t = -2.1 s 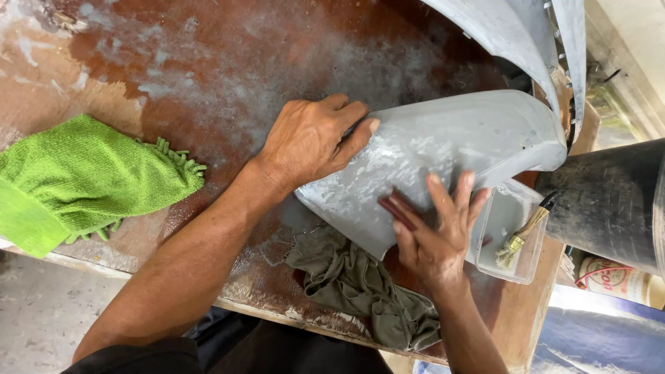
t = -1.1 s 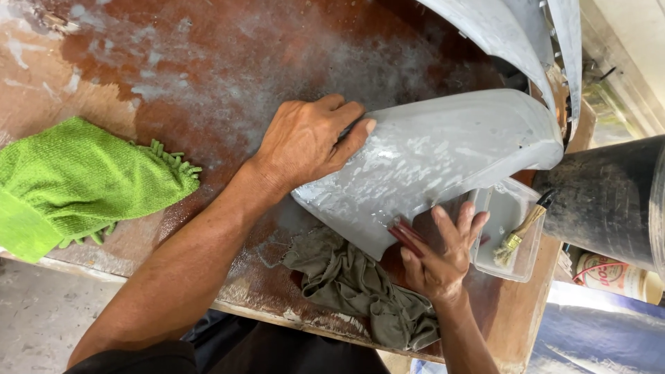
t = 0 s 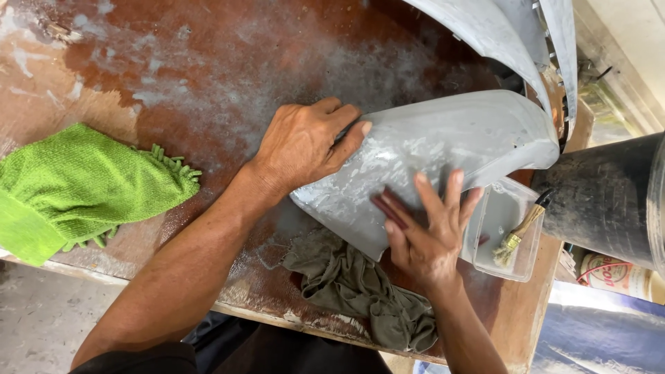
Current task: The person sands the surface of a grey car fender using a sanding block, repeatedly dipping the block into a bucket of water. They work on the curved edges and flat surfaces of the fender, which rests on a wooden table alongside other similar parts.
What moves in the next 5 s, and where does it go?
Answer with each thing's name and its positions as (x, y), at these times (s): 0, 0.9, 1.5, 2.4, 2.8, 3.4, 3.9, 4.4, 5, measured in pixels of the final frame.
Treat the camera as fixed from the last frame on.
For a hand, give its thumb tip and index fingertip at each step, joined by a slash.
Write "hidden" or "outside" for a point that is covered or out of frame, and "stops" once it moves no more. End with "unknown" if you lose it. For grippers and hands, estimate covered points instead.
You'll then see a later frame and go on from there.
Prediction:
dark red sanding block: (393, 208) (366, 220) (360, 205) (339, 228) (339, 228) (335, 229) (336, 225) (340, 225) (344, 211)
wide grey fender panel: (430, 158) (426, 160) (424, 160) (417, 157) stops
right hand: (389, 217)/(389, 208) (366, 232)/(360, 214) (361, 214)/(355, 194) (344, 242)/(332, 226) (344, 245)/(332, 225) (339, 244)/(328, 225) (338, 238)/(325, 217) (343, 236)/(330, 218) (347, 223)/(337, 205)

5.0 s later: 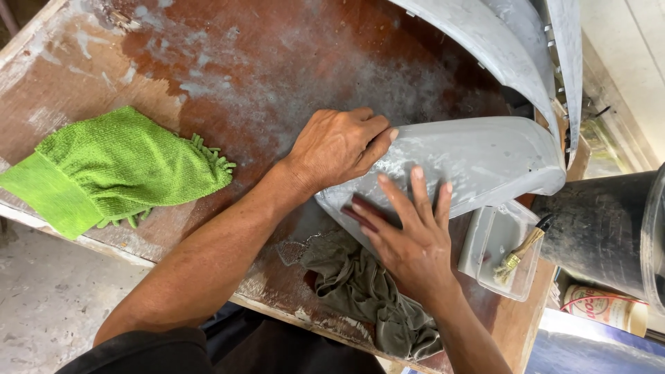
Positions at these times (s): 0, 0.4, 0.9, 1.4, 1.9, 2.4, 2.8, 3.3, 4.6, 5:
dark red sanding block: (364, 213) (373, 231) (380, 237) (384, 235) (387, 236) (391, 226) (387, 195) (380, 191) (406, 228) (412, 219)
right hand: (365, 226)/(358, 207) (375, 242)/(373, 236) (379, 248)/(377, 240) (382, 246)/(385, 245) (386, 246)/(386, 243) (390, 236)/(385, 226) (387, 208)/(389, 210) (378, 204)/(381, 201) (401, 237)/(406, 247) (409, 225)/(407, 226)

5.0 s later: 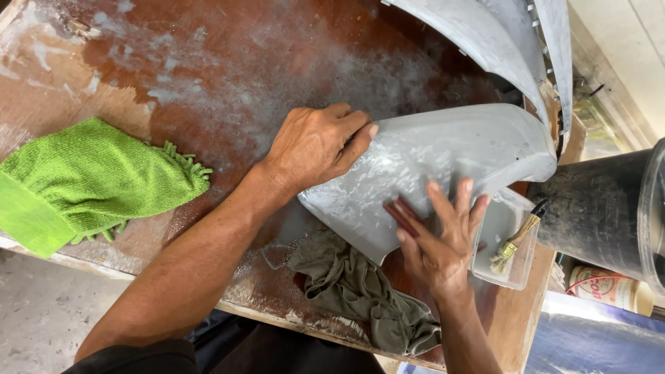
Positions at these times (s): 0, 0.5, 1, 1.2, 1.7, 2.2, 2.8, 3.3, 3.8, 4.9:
dark red sanding block: (403, 216) (412, 219) (414, 224) (415, 228) (414, 227) (415, 197) (414, 197) (407, 198) (405, 198) (415, 220)
wide grey fender panel: (429, 164) (430, 166) (433, 165) (432, 166) (434, 167) (441, 163) (460, 158) (450, 159) (447, 158) (467, 159)
left hand: (368, 126)/(361, 130) (370, 129)/(359, 132) (369, 128)/(360, 130) (368, 128)/(361, 131) (366, 130)/(364, 130) (370, 127)/(371, 124) (390, 222)/(420, 126) (365, 209)/(404, 137) (347, 231)/(401, 135) (404, 184)/(417, 119)
right hand: (399, 222)/(398, 224) (408, 229)/(403, 218) (410, 234)/(405, 221) (412, 236)/(407, 220) (412, 235)/(404, 224) (411, 208)/(407, 194) (413, 205)/(409, 193) (402, 210)/(407, 192) (401, 209)/(405, 193) (417, 237)/(404, 217)

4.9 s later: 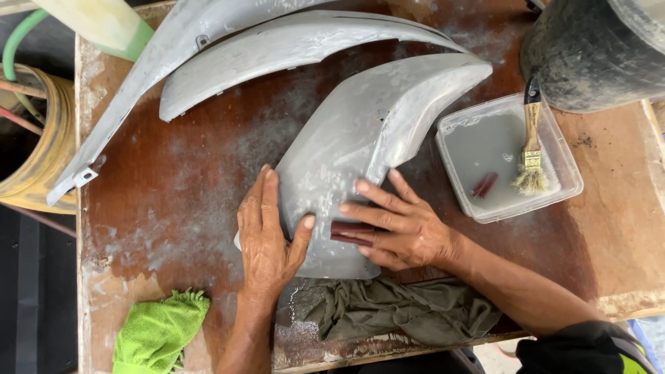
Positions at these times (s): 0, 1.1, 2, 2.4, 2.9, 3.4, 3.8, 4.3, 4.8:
dark red sanding block: (353, 233) (338, 235) (324, 215) (330, 191) (293, 251) (282, 253) (274, 247) (269, 252) (274, 246)
wide grey fender panel: (353, 149) (355, 163) (341, 173) (343, 175) stops
left hand: (315, 217)/(274, 173) (271, 202)/(270, 181) (269, 205)/(280, 194) (266, 215)/(280, 202) (268, 216)/(281, 205) (273, 213)/(283, 211) (273, 210)/(283, 215) (274, 212)/(285, 212) (274, 215)/(287, 205)
right hand: (360, 248)/(345, 236) (342, 248)/(326, 232) (332, 229)/(320, 224) (338, 207)/(352, 215) (309, 259)/(285, 248) (296, 265)/(275, 255) (287, 255)/(266, 249) (281, 261)/(264, 253) (289, 255)/(269, 245)

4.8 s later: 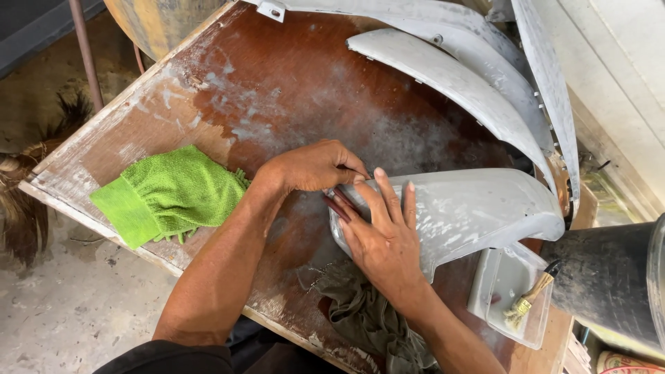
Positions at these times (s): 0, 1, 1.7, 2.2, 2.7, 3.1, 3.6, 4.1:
dark red sanding block: (340, 205) (343, 206) (351, 228) (346, 229) (350, 229) (377, 220) (364, 239) (361, 240)
right hand: (343, 222)/(338, 200) (346, 226)/(342, 209) (351, 247)/(344, 219) (348, 250)/(342, 222) (350, 249)/(347, 221) (374, 230)/(377, 216) (362, 248)/(360, 224) (357, 255)/(355, 228)

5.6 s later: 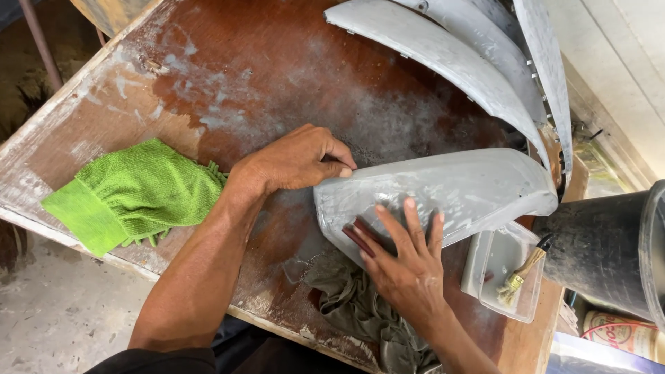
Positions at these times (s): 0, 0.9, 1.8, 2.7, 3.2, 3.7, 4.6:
dark red sanding block: (363, 236) (410, 198) (415, 217) (513, 253) (486, 260) (606, 230) (537, 221)
wide grey fender panel: (431, 199) (428, 202) (426, 189) (408, 158) stops
left hand: (341, 174)/(350, 170) (336, 177)/(349, 174) (350, 166)/(356, 158) (459, 262)/(476, 247) (450, 254)/(443, 248) (576, 221)/(577, 222) (515, 209)/(511, 204)
right hand: (364, 250)/(356, 228) (406, 213)/(402, 208) (412, 228)/(407, 216) (505, 259)/(500, 262) (488, 271)/(479, 273) (611, 236)/(596, 246) (554, 234)/(545, 237)

